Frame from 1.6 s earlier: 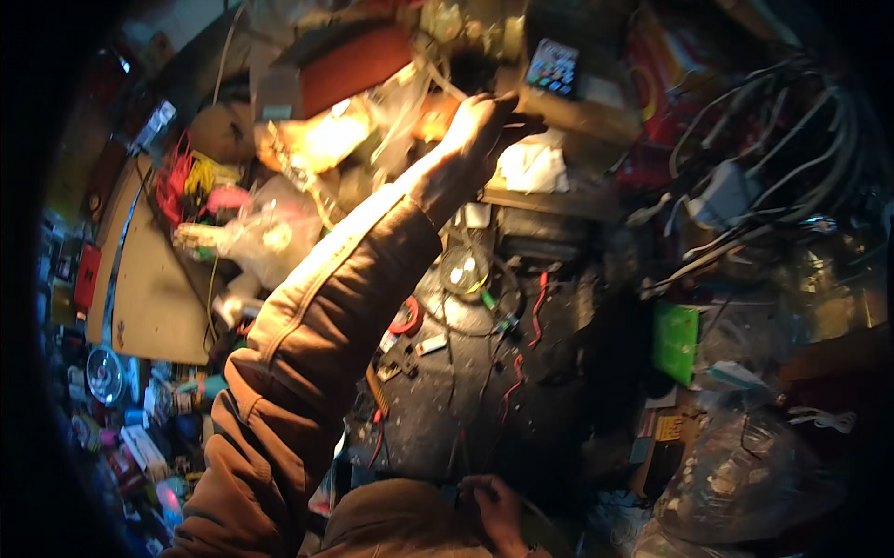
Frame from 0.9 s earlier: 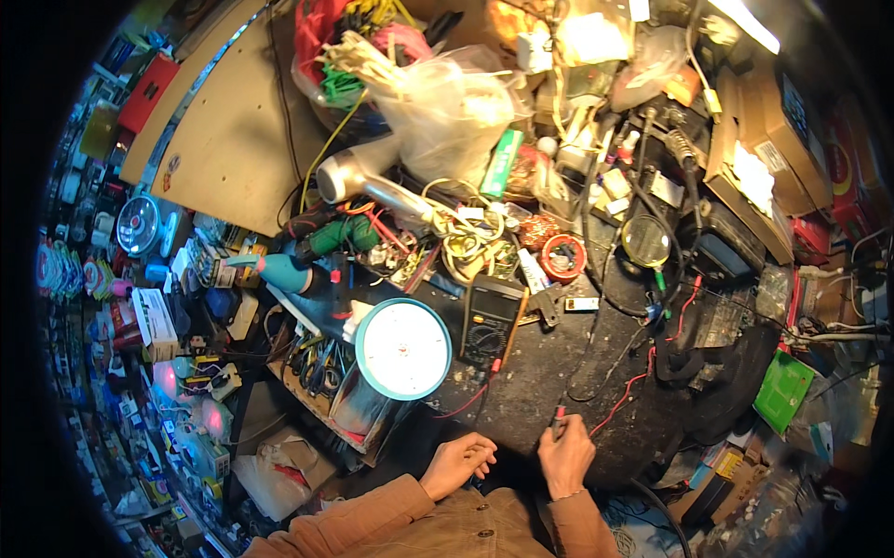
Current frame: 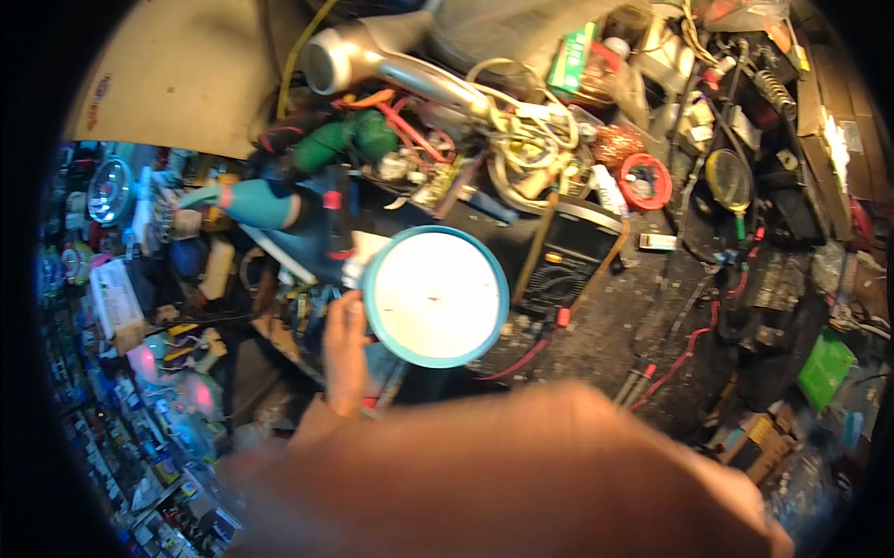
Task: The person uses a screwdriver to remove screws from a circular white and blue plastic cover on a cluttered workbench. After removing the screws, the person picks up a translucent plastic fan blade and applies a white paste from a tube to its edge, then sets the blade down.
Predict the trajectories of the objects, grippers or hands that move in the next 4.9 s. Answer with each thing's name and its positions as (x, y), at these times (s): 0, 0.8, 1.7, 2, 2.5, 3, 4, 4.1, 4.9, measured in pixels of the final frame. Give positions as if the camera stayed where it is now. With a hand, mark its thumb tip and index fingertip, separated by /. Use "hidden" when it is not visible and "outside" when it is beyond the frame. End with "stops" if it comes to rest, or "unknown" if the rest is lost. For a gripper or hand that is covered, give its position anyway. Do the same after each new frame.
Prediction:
round white LED lamp with blue rim: (434, 297) (432, 295) (432, 295) (432, 295) (432, 295) (432, 295) (420, 290) (420, 290) (447, 351)
black and yellow multimeter: (567, 259) (627, 336) (690, 279) (693, 278) (693, 278) (693, 278) (643, 322) (635, 335) (686, 294)
left hand: (357, 311)/(364, 300) (574, 384)/(562, 339) (557, 406)/(562, 404) (417, 382)/(426, 401) (332, 390)/(342, 398) (402, 396)/(407, 415) (344, 300)/(354, 293) (344, 300)/(354, 294) (380, 361)/(381, 353)
right hand: outside/(337, 534) (624, 354)/(627, 330) (687, 336)/(715, 309) (570, 329)/(566, 310) (565, 321)/(561, 309) (565, 375)/(555, 367) (624, 345)/(629, 325) (612, 359)/(618, 336) (677, 318)/(681, 307)

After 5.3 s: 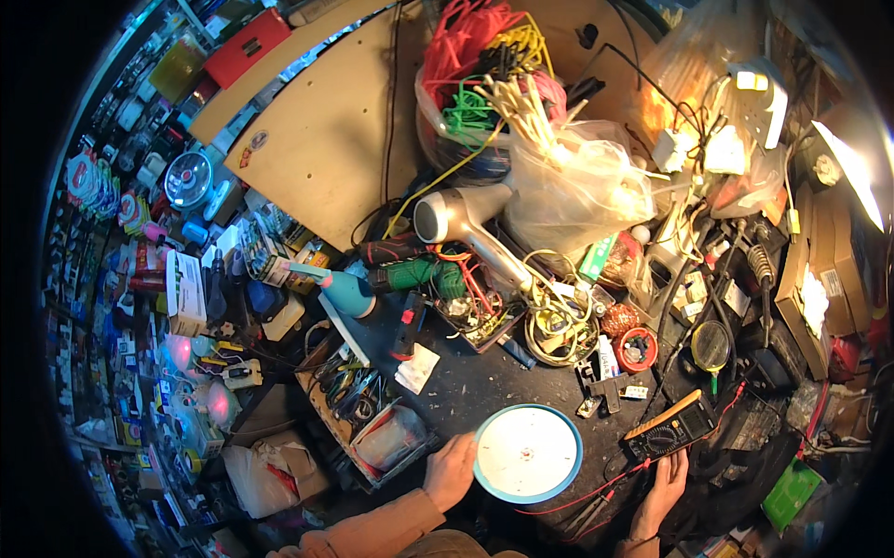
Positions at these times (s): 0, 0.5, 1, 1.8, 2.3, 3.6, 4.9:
left hand: (473, 445)/(475, 436) (489, 419)/(490, 411) (505, 363)/(503, 357) (485, 419)/(480, 416) (390, 478)/(386, 483) (378, 375)/(375, 375) (513, 369)/(510, 358)
right hand: (664, 460)/(679, 443) (600, 502)/(616, 477) (583, 512)/(588, 489) (515, 554)/(504, 554) (502, 541)/(493, 550) (505, 538)/(492, 544) (594, 532)/(606, 527)

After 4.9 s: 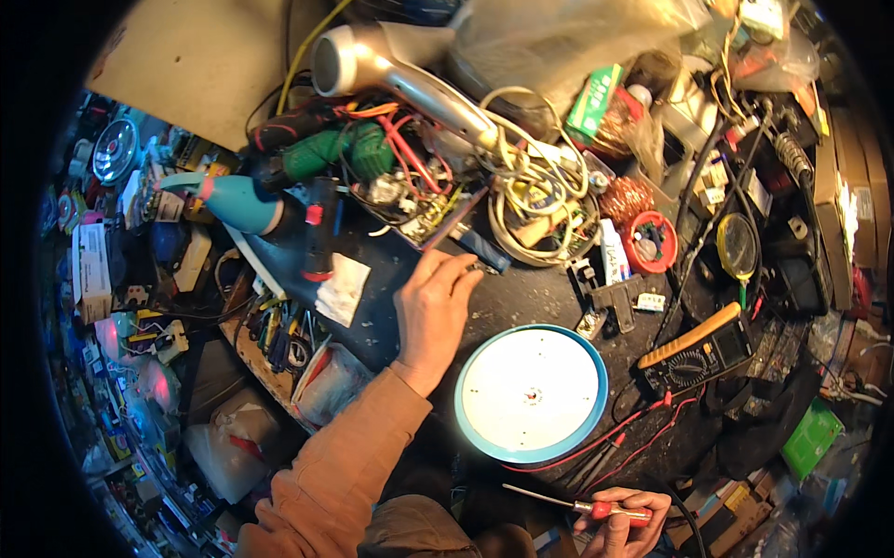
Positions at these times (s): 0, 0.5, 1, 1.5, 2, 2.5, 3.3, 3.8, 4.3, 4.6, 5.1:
red-handled screwdriver: (598, 511) (585, 513) (585, 496) (586, 480) (575, 445) (571, 446) (569, 442) (567, 381) (566, 368) (567, 366) (621, 398)
small metal screw: hidden hidden (526, 492) hidden hidden hidden hidden (534, 347) stops
left hand: (477, 275)/(471, 260) (446, 417)/(449, 408) (512, 493)/(510, 469) (500, 398)/(489, 371) (525, 356)/(514, 315) (520, 358)/(518, 327) (520, 356)/(518, 326) (521, 355)/(523, 324) (526, 357)/(527, 325) (525, 356)/(527, 325) (530, 352)/(537, 320)
right hand: (618, 508)/(630, 497) (592, 515)/(615, 498) (531, 503)/(540, 486) (555, 456)/(568, 440) (556, 423)/(561, 418) (551, 424)/(559, 417) (550, 422)/(555, 414) (545, 355)/(552, 355) (545, 344)/(552, 342) (544, 345)/(551, 340) (645, 400)/(677, 371)

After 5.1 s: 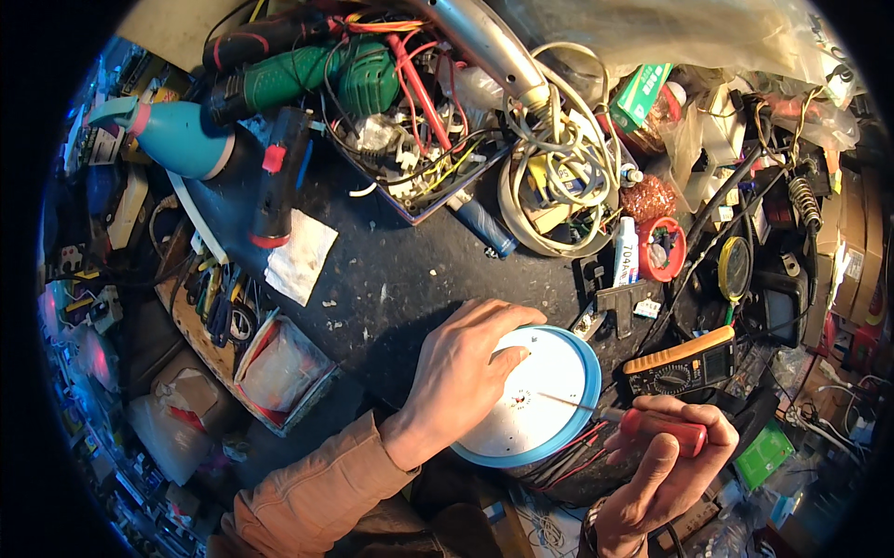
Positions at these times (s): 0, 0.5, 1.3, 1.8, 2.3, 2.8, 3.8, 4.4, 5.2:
red-handled screwdriver: (636, 423) (617, 399) (610, 394) (603, 397) (586, 405) (592, 398) (609, 385) (605, 380) (630, 420)
left hand: (522, 351)/(535, 316) (523, 355)/(526, 323) (525, 353)/(547, 335) (523, 352)/(543, 338) (525, 352)/(544, 338) (527, 351)/(545, 337) (525, 349)/(536, 315) (524, 348)/(536, 314) (485, 349)/(483, 314)
right hand: (668, 432)/(689, 398) (611, 407)/(647, 400) (602, 403)/(637, 397) (590, 405)/(629, 401) (583, 423)/(604, 413) (588, 408)/(612, 397) (603, 388)/(624, 365) (586, 380)/(617, 355) (615, 428)/(647, 406)

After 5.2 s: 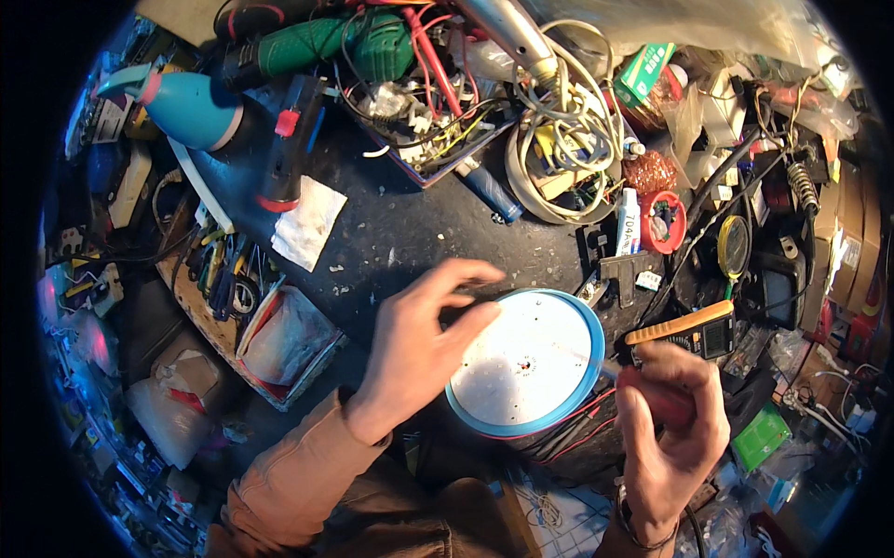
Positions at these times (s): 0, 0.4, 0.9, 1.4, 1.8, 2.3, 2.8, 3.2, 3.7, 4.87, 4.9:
round white LED lamp with blue rim: (525, 364) (518, 362) (512, 359) (513, 359) (508, 358) (515, 361) stops
red-handled screwdriver: (636, 384) (596, 436) (576, 408) (576, 408) (571, 406) (577, 406) (577, 407) (574, 407) (572, 408) (596, 434) (593, 442)
left hand: (491, 314)/(490, 279) (461, 382)/(428, 324) (462, 377)/(437, 327) (463, 377)/(438, 327) (456, 381)/(436, 329) (408, 295)/(400, 265) (486, 225)/(481, 206) (477, 221)/(477, 212) (459, 276)/(461, 265) (505, 406)/(512, 390) (507, 420)/(514, 403)
right hand: (621, 391)/(652, 370) (577, 429)/(586, 415) (548, 391)/(562, 393) (550, 389)/(559, 394) (543, 392)/(556, 394) (550, 394)/(563, 395) (547, 393)/(562, 395) (546, 392)/(559, 394) (543, 391)/(558, 393) (567, 408)/(584, 401) (565, 419)/(577, 412)

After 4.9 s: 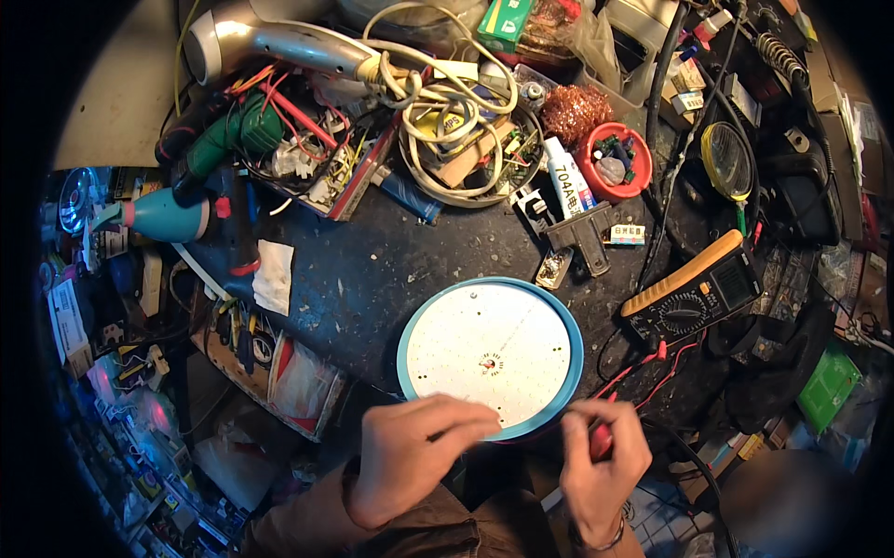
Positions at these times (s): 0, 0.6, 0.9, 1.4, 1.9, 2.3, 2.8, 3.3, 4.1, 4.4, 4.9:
red-handled screwdriver: (599, 439) (559, 475) (595, 439) (594, 391) (592, 381) (591, 371) (593, 375) (593, 380) (595, 382) (596, 378) (651, 398)
small metal screw: hidden (516, 449) (560, 411) (568, 360) (565, 346) stops
left hand: (485, 426)/(490, 407) (509, 444)/(498, 430) (534, 446)/(542, 389) (519, 446)/(545, 374) (526, 428)/(545, 373) (528, 430)/(545, 372) (529, 423)/(547, 374) (532, 423)/(548, 375) (527, 419)/(548, 373) stops
right hand: (562, 416)/(575, 406) (520, 459)/(527, 447) (566, 414)/(572, 412) (574, 371)/(578, 365) (573, 359)/(573, 351) (578, 362)/(569, 344) (577, 355)/(572, 346) (577, 353)/(572, 343) (578, 351)/(573, 344) (577, 350)/(575, 344) (652, 400)/(673, 348)

